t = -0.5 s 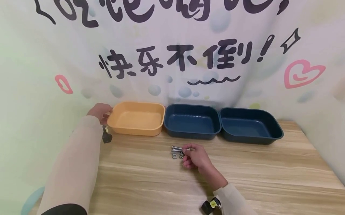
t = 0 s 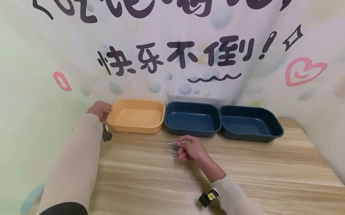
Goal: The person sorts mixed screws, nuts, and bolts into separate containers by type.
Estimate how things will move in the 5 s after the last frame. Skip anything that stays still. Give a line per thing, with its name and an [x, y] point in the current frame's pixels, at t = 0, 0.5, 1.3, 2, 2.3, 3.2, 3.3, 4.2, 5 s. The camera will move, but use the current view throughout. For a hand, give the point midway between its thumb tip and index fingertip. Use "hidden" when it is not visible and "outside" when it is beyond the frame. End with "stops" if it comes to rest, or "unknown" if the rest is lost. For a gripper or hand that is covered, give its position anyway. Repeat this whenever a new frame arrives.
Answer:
silver bolt: [176, 143] [164, 125] [150, 117] hidden hidden hidden hidden hidden hidden
right hand: [178, 142] [165, 125] [151, 116] [146, 112] [148, 113] [167, 131] [169, 133] [179, 147] [178, 149]

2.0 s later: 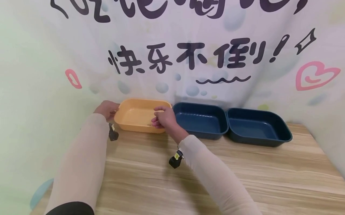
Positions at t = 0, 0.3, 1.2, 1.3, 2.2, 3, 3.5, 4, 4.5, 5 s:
silver bolt: [186, 149] [186, 149] [186, 149] [186, 149] [186, 149] [185, 149] [184, 149] [181, 141] [173, 131] [163, 124]
right hand: [154, 111] [156, 113] [174, 132] [176, 134] [185, 148] [184, 150] [185, 148] [180, 143] [171, 133] [162, 127]

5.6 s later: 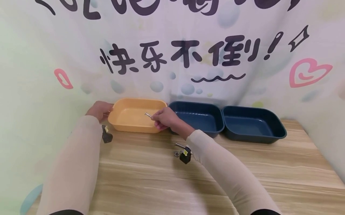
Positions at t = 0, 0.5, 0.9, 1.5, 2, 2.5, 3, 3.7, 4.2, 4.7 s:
right hand: [151, 119] [150, 114] [154, 114] [157, 117] [165, 119] [172, 127] [179, 138] [179, 147] stops

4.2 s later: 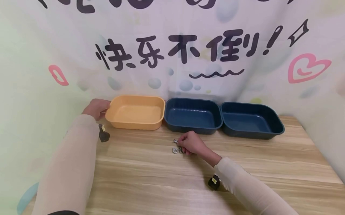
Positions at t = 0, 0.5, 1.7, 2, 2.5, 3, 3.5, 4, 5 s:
silver bolt: [180, 143] [179, 143] [164, 123] [160, 119] [154, 109] [132, 121] [132, 121] hidden hidden
right hand: [177, 145] [177, 143] [160, 124] [158, 119] [152, 111] [155, 106] [156, 108] [158, 109] [163, 103]

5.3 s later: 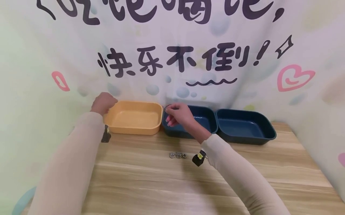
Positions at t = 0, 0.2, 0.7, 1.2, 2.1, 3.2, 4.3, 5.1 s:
silver hex nut: [184, 156] [184, 156] [184, 156] [184, 156] [184, 156] [184, 154] [184, 154] [181, 142]
left hand: [114, 104] [121, 102] [138, 102] [154, 105] [163, 114] stops
right hand: [165, 110] [168, 111] [175, 118] [180, 131] [184, 151] [183, 155] [183, 155] [180, 143]

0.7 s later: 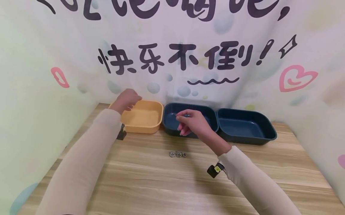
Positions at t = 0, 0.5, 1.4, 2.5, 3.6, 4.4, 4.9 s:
silver hex nut: [184, 155] [184, 155] [184, 155] [184, 153] [184, 153] [181, 141] [180, 122]
left hand: [139, 100] [155, 104] [163, 113] stops
right hand: [176, 117] [181, 130] [185, 151] [183, 154] [183, 154] [180, 142] [178, 123]

